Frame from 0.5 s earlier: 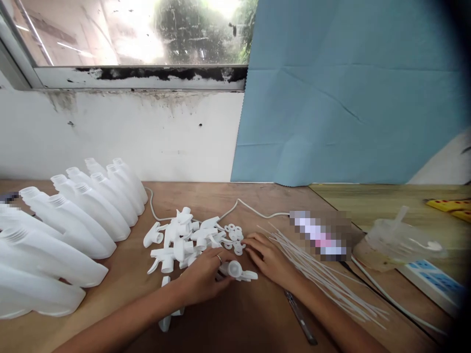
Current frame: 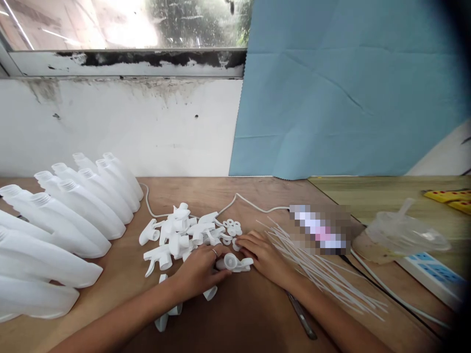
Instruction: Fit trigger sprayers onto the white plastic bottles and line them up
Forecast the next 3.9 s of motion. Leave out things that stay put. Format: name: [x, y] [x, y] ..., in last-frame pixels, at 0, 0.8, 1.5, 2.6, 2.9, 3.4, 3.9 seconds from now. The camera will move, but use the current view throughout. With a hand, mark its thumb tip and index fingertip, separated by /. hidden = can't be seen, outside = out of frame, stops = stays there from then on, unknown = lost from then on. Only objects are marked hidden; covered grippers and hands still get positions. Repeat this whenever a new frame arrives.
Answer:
thin white dip tube: hidden hidden hidden [320, 289] [320, 293] [303, 200] [269, 213]
small white ring gasket: [236, 244] [229, 257] [230, 259] hidden hidden hidden hidden
left hand: [227, 272]/[233, 259] [227, 272]/[228, 257] [228, 270]/[229, 270] [226, 269]/[230, 250] [226, 270]/[230, 256] stops
right hand: [242, 248]/[234, 245] [239, 269]/[231, 259] [235, 266]/[230, 267] [279, 233]/[288, 241] [285, 238]/[281, 232] [265, 224]/[259, 223] [235, 251]/[235, 251]

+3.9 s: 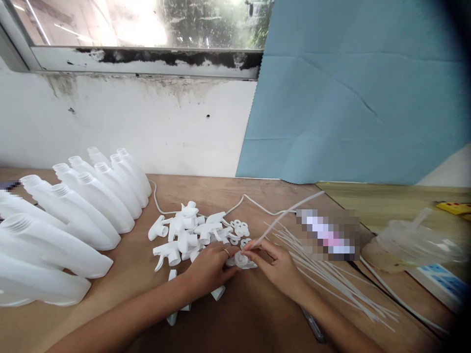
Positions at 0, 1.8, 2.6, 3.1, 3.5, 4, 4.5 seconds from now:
white trigger sprayer: [242, 261] [258, 248] [285, 225] [305, 218] [326, 215] [308, 216] [272, 237]
white plastic bottle: [43, 279] [43, 279] [145, 239] [180, 225] [185, 210] [189, 216] [208, 234]
thin white dip tube: [281, 216] [235, 202] [256, 197] [265, 224] [269, 216] [261, 217] hidden
left hand: [235, 270]/[242, 255] [206, 266]/[209, 241] unknown
right hand: [246, 252]/[245, 252] [259, 255]/[259, 246] [285, 228]/[284, 225] [313, 218]/[311, 223] [334, 214]/[332, 220] [315, 216]/[312, 220] [264, 245]/[262, 229]

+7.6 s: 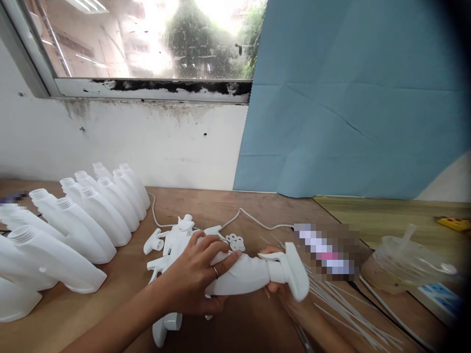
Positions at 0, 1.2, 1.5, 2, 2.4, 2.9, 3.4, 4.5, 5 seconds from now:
white trigger sprayer: hidden [287, 261] [317, 250] [202, 152] [231, 156] [237, 157] stops
white plastic bottle: [221, 272] [217, 269] [238, 269] [219, 184] [228, 180] [233, 180] [232, 185] stops
white trigger sprayer: hidden hidden hidden hidden hidden hidden [197, 234] [238, 280] [232, 277]
small white ring gasket: hidden hidden hidden hidden hidden hidden hidden [254, 254] [233, 273]
left hand: [219, 292]/[243, 253] [223, 289]/[242, 251] [227, 275]/[230, 234] [216, 189]/[206, 183] [230, 191]/[224, 182] [238, 191]/[226, 180] [206, 236]/[204, 228] [234, 289]/[239, 272] [231, 289]/[233, 269]

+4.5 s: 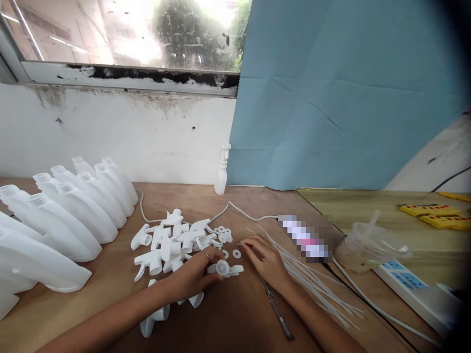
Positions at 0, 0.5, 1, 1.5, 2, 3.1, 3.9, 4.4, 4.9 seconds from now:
white trigger sprayer: [224, 269] [219, 266] [221, 268] [225, 268] [227, 269] [223, 267] [219, 267] [235, 253] [266, 228]
thin white dip tube: hidden hidden hidden hidden hidden [257, 236] [234, 226] [166, 222] [219, 206]
small white ring gasket: [240, 244] [220, 263] [221, 265] hidden hidden hidden hidden hidden hidden
left hand: [221, 277]/[226, 261] [218, 277]/[220, 259] [219, 276]/[220, 273] [216, 276]/[220, 266] [217, 275]/[223, 266] [217, 278]/[226, 258] [217, 277]/[223, 264] [208, 266]/[208, 244] unknown
right hand: [246, 247]/[241, 247] [233, 272]/[219, 266] [225, 275]/[219, 274] [235, 268]/[224, 259] [264, 252]/[253, 246] [226, 257]/[223, 264] [221, 260]/[221, 268] [235, 261]/[239, 252] [269, 228]/[263, 223]

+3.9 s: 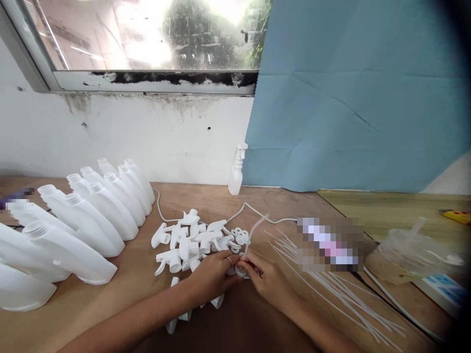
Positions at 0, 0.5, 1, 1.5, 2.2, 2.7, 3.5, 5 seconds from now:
white trigger sprayer: [238, 269] [258, 256] [290, 231] [303, 225] [311, 226] [270, 246] [264, 258] [272, 263]
white plastic bottle: [74, 255] [74, 255] hidden hidden [177, 234] [195, 251] [197, 260] [206, 269]
thin white dip tube: [255, 228] [186, 222] [238, 207] [264, 207] [257, 219] [249, 249] hidden hidden
left hand: [237, 280]/[242, 266] [231, 268]/[230, 246] unknown
right hand: [241, 262]/[242, 271] [259, 265]/[261, 255] [293, 232]/[286, 226] [307, 227]/[303, 226] [306, 229]/[310, 224] [268, 252]/[267, 237] [257, 263]/[256, 251] [260, 263]/[265, 257]

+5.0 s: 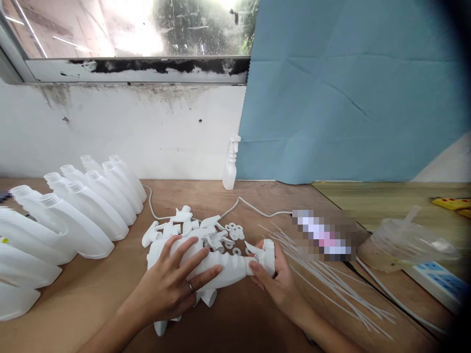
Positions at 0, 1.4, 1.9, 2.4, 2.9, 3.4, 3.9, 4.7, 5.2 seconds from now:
white trigger sprayer: [264, 259] [268, 261] [267, 260] [276, 268] [275, 267] [295, 263] [302, 235] [213, 147] hidden
white plastic bottle: [199, 267] [200, 268] [198, 265] [206, 273] [205, 272] [218, 266] [221, 250] [213, 174] hidden
left hand: [198, 289]/[219, 269] [200, 287]/[221, 271] [194, 280]/[217, 268] [199, 290]/[223, 277] [199, 288]/[223, 276] [202, 275]/[216, 241] [209, 226]/[210, 221] [219, 176]/[209, 175] unknown
right hand: [251, 260]/[257, 253] [252, 261]/[259, 254] [253, 287]/[256, 233] [253, 279]/[252, 253] [254, 279]/[252, 251] [270, 277]/[263, 238] [309, 260]/[281, 218] [255, 257]/[248, 252] [254, 256]/[246, 249]

